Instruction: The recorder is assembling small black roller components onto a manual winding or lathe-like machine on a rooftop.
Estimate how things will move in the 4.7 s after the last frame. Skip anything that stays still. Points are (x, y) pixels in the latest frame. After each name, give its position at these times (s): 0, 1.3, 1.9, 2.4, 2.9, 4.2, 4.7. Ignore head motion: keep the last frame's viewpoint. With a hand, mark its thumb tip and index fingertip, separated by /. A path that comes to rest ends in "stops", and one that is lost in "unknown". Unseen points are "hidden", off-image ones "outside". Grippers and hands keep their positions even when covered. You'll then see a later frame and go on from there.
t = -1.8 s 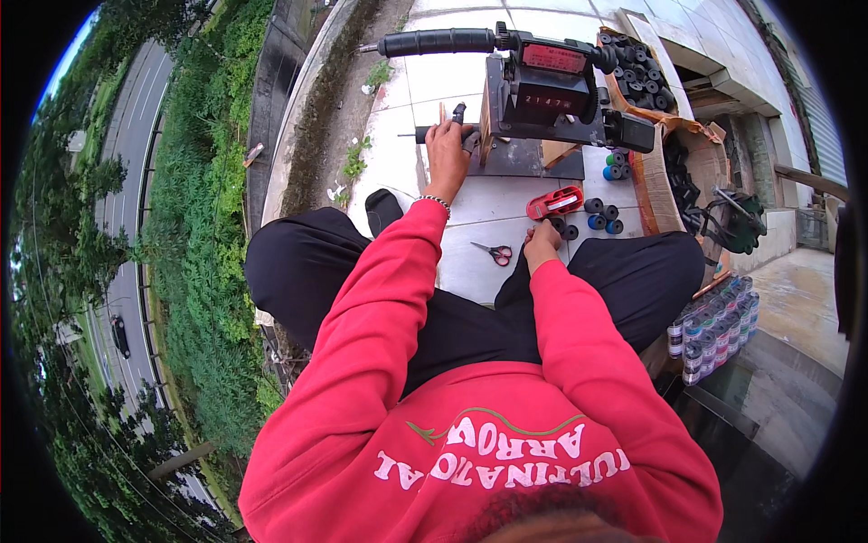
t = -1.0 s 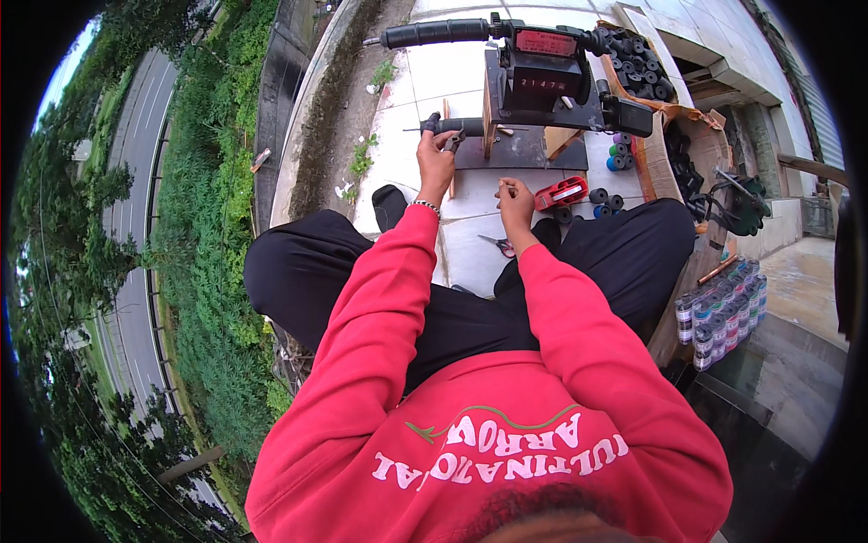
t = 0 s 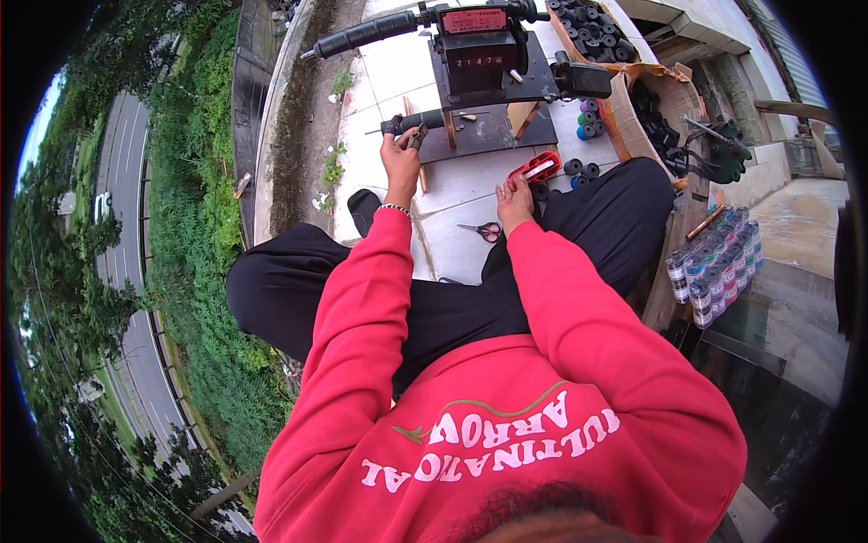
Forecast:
small grey metal tool: (416, 137) (404, 123) (417, 72) (419, 55) (422, 56) (433, 84) (422, 99)
left hand: (421, 138)/(405, 119) (415, 141)/(378, 105) (426, 78)/(366, 64) (432, 78)/(375, 49) (431, 75)/(375, 49) (434, 85)/(431, 62) (417, 105)/(429, 78)
right hand: (519, 177)/(520, 176) (456, 168)/(457, 167) (431, 19)/(424, 11) (408, 16)/(403, 10) (415, 18)/(412, 9) (415, 39)/(403, 7) (570, 24)/outside

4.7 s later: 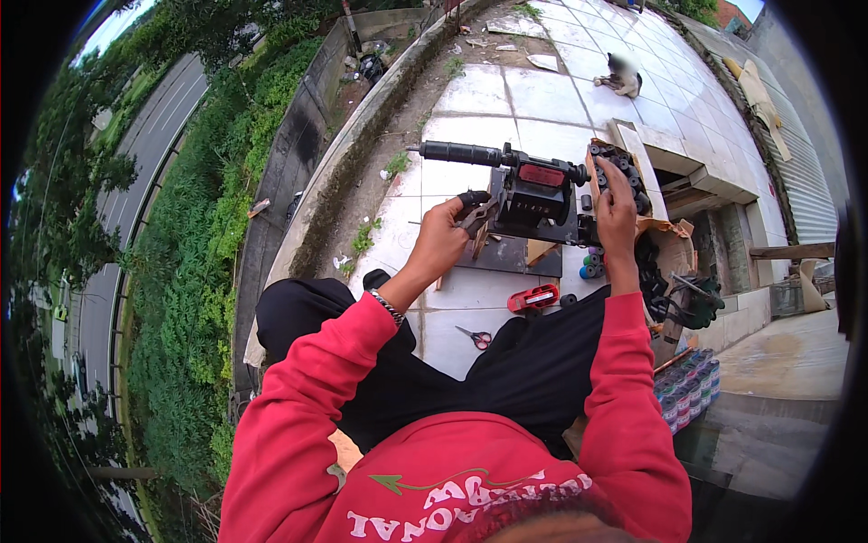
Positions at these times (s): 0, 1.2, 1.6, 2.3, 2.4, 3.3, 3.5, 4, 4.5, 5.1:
small grey metal tool: (477, 219) (488, 197) stops
black winding machine crank: (583, 175) (581, 185) (581, 203) (591, 176) (590, 171) (591, 199) (593, 175) (586, 203) (594, 177) (585, 201)
left hand: (472, 222)/(489, 203) (485, 202)/(495, 184) (482, 203)/(493, 184) (480, 204)/(492, 185) (480, 204)/(492, 185) (482, 203)/(492, 185) (482, 202)/(493, 186) (485, 202)/(493, 186) (487, 207)/(493, 189) (482, 208)/(491, 192)
right hand: (604, 188)/(603, 158) (578, 206)/(575, 193) (578, 228)/(575, 213) (599, 182)/(597, 166) (593, 174)/(591, 160) (597, 214)/(594, 198) (598, 180)/(596, 165) (579, 228)/(577, 212) (597, 178)/(595, 163) (581, 229)/(578, 211)

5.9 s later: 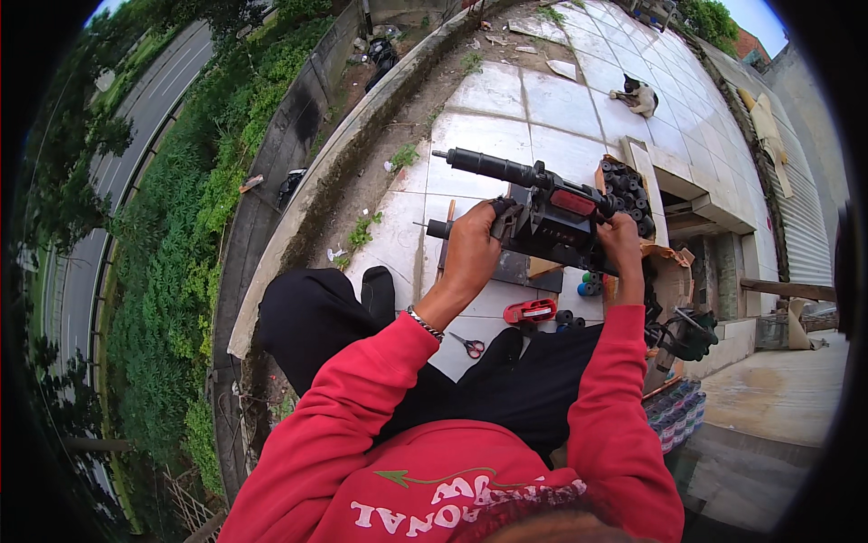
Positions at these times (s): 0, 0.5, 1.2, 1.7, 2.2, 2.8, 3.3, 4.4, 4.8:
left hand: (499, 223)/(510, 209) (499, 220)/(506, 207) (486, 220)/(499, 204) (483, 218)/(496, 201) (481, 223)/(496, 205) (481, 227)/(497, 209) (494, 226)/(497, 216) stops
right hand: (593, 226)/(595, 216) (623, 225)/(622, 205) (619, 236)/(620, 217) (590, 242)/(591, 226) (615, 205)/(614, 190) (616, 245)/(616, 225) (592, 242)/(593, 226) (619, 215)/(619, 200) (591, 251)/(591, 237)

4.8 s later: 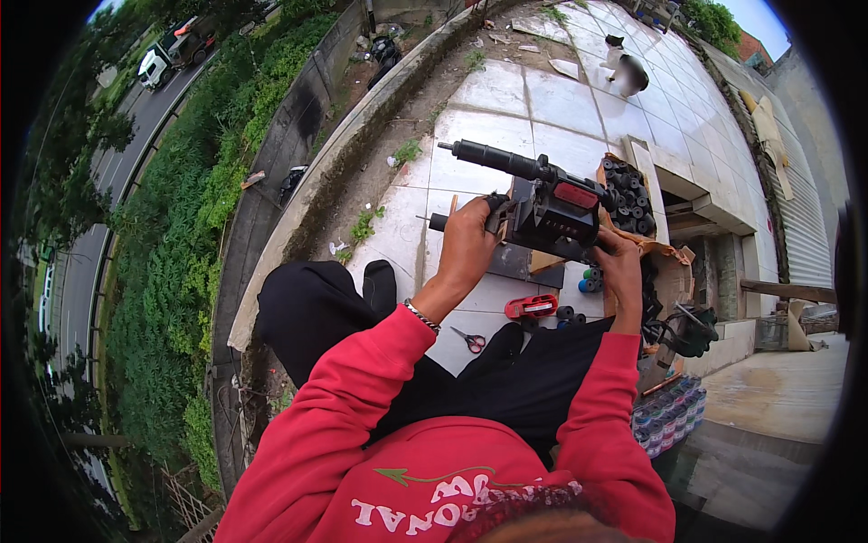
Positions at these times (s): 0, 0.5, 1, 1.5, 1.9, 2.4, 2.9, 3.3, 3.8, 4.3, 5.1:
black winding machine crank: (601, 220) (611, 195) (615, 222) (605, 213) (620, 199) (608, 236) (609, 204) (608, 232) (609, 200) (620, 216) (616, 221)
right hand: (593, 245)/(593, 231) (607, 197)/(607, 184) (618, 239)/(618, 221) (595, 235)/(596, 220) (619, 204)/(618, 190) (605, 252)/(606, 234) (602, 209)/(602, 196) (608, 250)/(608, 232) (601, 207)/(601, 193) (620, 227)/(620, 214) (618, 237)/(617, 220)

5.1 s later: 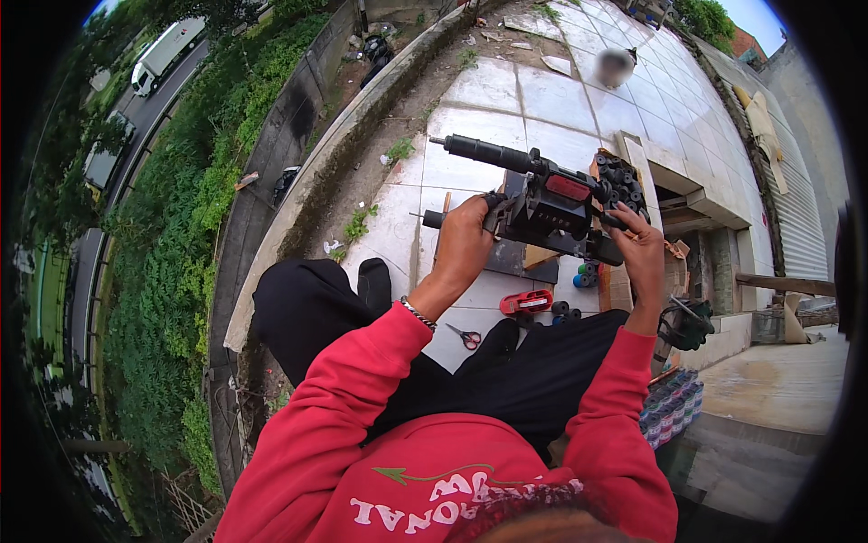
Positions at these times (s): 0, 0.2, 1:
black winding machine crank: (609, 214) (609, 188) (611, 193)
right hand: (611, 230)/(610, 214) (609, 193)/(609, 179) (612, 198)/(611, 182)

